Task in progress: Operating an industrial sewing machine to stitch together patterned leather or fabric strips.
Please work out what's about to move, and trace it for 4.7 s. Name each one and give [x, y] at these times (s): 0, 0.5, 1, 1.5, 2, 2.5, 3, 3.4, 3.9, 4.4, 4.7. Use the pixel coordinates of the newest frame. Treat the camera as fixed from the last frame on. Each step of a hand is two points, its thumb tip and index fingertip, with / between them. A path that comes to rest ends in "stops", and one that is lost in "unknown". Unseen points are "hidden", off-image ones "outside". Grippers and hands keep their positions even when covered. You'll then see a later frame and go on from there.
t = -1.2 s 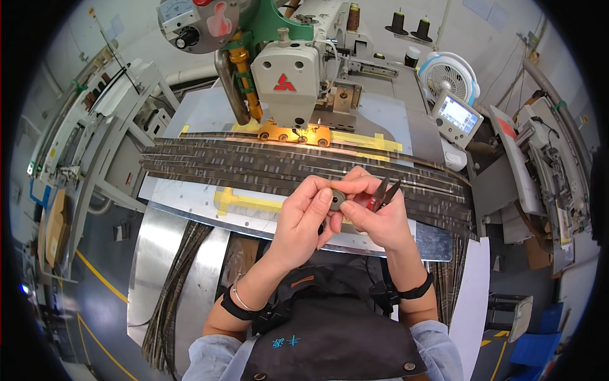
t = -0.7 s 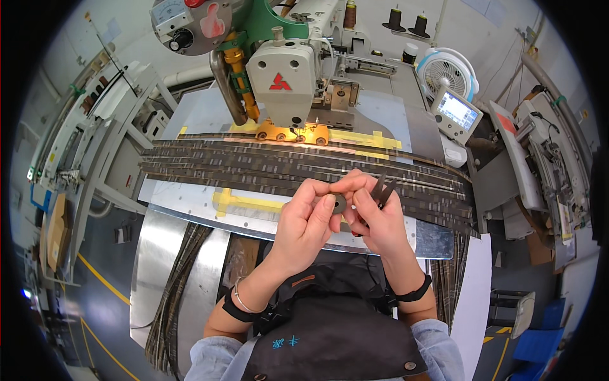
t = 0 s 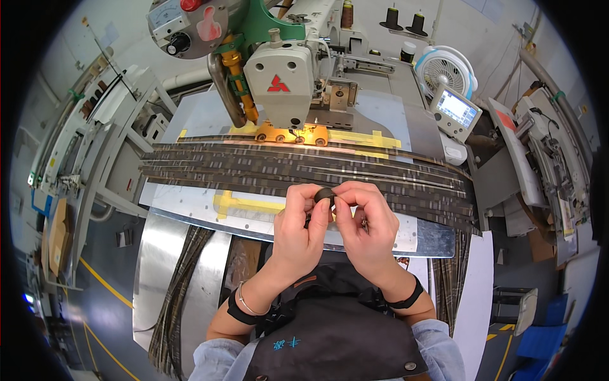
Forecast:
small round thread bobbin: [324, 196] [327, 200] [333, 203] [332, 193] [335, 196] [335, 197] [337, 197] [336, 198] [348, 205] [343, 204] [339, 199]
red-handled thread snips: [364, 223] [373, 211] [380, 198] [376, 198] [372, 230] [377, 220] [381, 232] [379, 216] [386, 218] [379, 222] [381, 209]
left hand: [327, 202]/[320, 193] [328, 205]/[322, 195] [332, 205]/[329, 198] [328, 198]/[331, 190] [328, 192]/[342, 191] [328, 192]/[341, 196] [335, 199]/[344, 199] [334, 199]/[342, 203] [337, 203]/[344, 214] [342, 204]/[343, 214] [341, 206]/[344, 208]
right hand: [335, 201]/[345, 196] [342, 201]/[343, 196] [346, 207]/[351, 203] [339, 209]/[348, 205] [345, 213]/[342, 197] [342, 208]/[344, 197] [351, 207]/[345, 199] [346, 210]/[344, 200] [351, 212]/[352, 210] [352, 209]/[353, 211] [344, 213]/[352, 187]

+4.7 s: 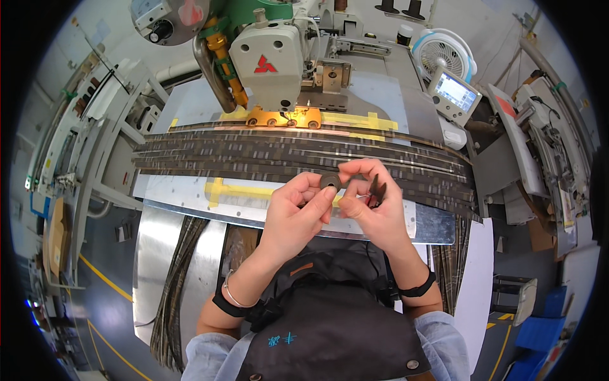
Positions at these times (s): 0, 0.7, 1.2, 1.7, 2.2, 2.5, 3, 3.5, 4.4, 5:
small round thread bobbin: [330, 182] [326, 179] [325, 179] [322, 181] [325, 184] [321, 183] [321, 183] [322, 188] [321, 197] [356, 200]
red-handled thread snips: [376, 192] [363, 193] [360, 188] [359, 193] [359, 190] [359, 187] [356, 190] [356, 189] [354, 195] [378, 195]
left hand: [333, 189]/[336, 192] [326, 186]/[333, 182] [324, 186]/[333, 180] [317, 183]/[330, 181] [318, 183]/[329, 186] [313, 183]/[325, 184] unknown
right hand: [335, 197]/[344, 170] [339, 181]/[333, 184] [334, 182]/[325, 181] [334, 184]/[320, 171] [331, 185]/[319, 174] [335, 184]/[316, 171] [328, 188]/[315, 172] [332, 188]/[316, 175] [328, 192]/[318, 190] [360, 192]/[354, 195]

